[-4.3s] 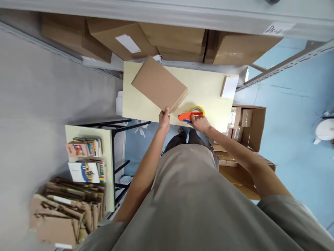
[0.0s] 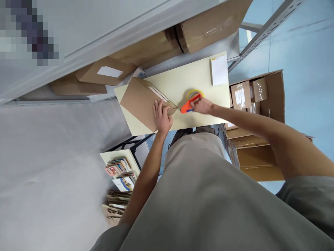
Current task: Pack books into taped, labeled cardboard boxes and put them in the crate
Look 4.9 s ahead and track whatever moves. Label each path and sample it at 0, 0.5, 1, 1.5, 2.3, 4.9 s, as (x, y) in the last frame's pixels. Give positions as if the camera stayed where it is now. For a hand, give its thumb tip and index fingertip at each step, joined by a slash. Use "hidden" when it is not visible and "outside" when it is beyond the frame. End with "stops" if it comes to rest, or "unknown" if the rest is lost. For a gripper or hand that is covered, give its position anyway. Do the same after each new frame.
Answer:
brown cardboard box: (147, 103) (150, 103) (149, 103) (142, 105) (142, 105) (175, 102)
orange and blue tape dispenser: (192, 102) (184, 88) (184, 84) (183, 78) outside outside
left hand: (170, 115)/(171, 109) (173, 111)/(172, 108) (174, 113)/(175, 109) (169, 95)/(167, 83) (137, 79)/(128, 56) (161, 101)/(160, 104)
right hand: (191, 107)/(189, 103) (181, 95)/(182, 90) unknown

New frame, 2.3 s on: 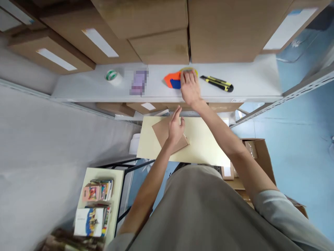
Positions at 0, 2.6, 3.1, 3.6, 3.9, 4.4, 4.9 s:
brown cardboard box: (167, 134) (195, 138) (195, 138) (194, 128) stops
left hand: (181, 118)/(182, 107) (183, 135)/(179, 136) (185, 135)/(185, 137) (185, 143)/(178, 136) (184, 142)/(177, 138) (182, 132)/(174, 121) (204, 134)/(199, 124)
right hand: (179, 82)/(178, 73) (211, 134)/(209, 136) (207, 135)/(203, 136) (203, 143)/(210, 126) (204, 147)/(209, 130) (215, 134)/(220, 117) (215, 136)/(218, 119)

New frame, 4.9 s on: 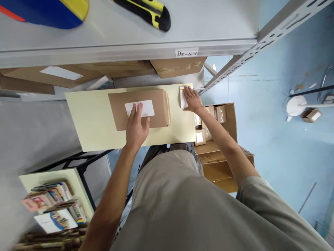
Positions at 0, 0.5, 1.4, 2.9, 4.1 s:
white label with yellow mark: (184, 98) (184, 98) (184, 98) (188, 118) (143, 138)
left hand: (153, 118)/(144, 102) (165, 118)/(160, 102) (180, 120)/(182, 103) (180, 117)/(181, 108) (106, 149)/(116, 148)
right hand: (177, 112)/(180, 88) (178, 107)/(181, 88) (186, 113)/(182, 103) (188, 132)/(186, 133) (142, 127)/(154, 126)

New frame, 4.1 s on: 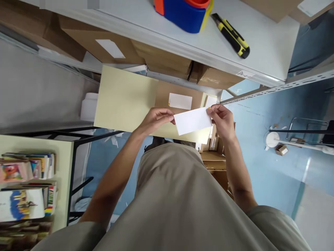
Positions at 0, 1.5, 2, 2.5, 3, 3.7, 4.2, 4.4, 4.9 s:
white label with yellow mark: (193, 121) (130, 111) (141, 114) (145, 110) (159, 116) (173, 116) (173, 119) (171, 121) (179, 107)
label backing paper: hidden (124, 102) (33, 66) hidden hidden hidden hidden hidden hidden
left hand: (174, 118)/(174, 121) (114, 109)/(115, 111) (64, 80)/(62, 76) (115, 93)/(112, 93) (155, 117)/(152, 117) (166, 106)/(162, 111) (165, 112)/(162, 117) (162, 113)/(159, 117) (170, 99)/(167, 101)
right hand: (206, 109)/(209, 113) (124, 115)/(125, 117) (129, 113)/(135, 118) (138, 112)/(143, 117) (154, 112)/(157, 115) (189, 115)/(187, 118) (185, 118)/(185, 123) (184, 119)/(185, 125) (190, 107)/(192, 112)

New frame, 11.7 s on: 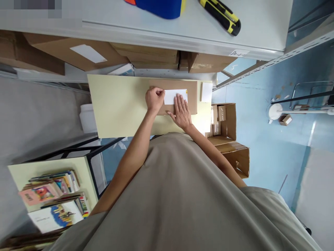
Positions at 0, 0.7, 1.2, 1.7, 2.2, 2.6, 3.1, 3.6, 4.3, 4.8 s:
brown cardboard box: (174, 97) (174, 97) (174, 97) (174, 97) (174, 97) (174, 97) (174, 97) (181, 108) (182, 136) (218, 146)
white label with yellow mark: (175, 97) (177, 97) (177, 97) (175, 98) (173, 98) (173, 97) (173, 97) (180, 110) (189, 128) (228, 139)
left hand: (163, 91)/(164, 93) (163, 92)/(164, 94) (163, 92)/(164, 94) (163, 92)/(163, 94) (165, 87)/(159, 88) (168, 92)/(163, 92) (148, 108)/(147, 106) (146, 112)/(147, 105) (165, 141)/(163, 138) (205, 149)/(201, 141)
right hand: (167, 111)/(173, 96) (161, 114)/(165, 101) (162, 115)/(165, 101) (171, 104)/(171, 96) (171, 103)/(173, 89) (170, 108)/(176, 92) (190, 117)/(196, 105) (210, 117)/(206, 105) (204, 158)/(201, 141) (235, 168)/(229, 154)

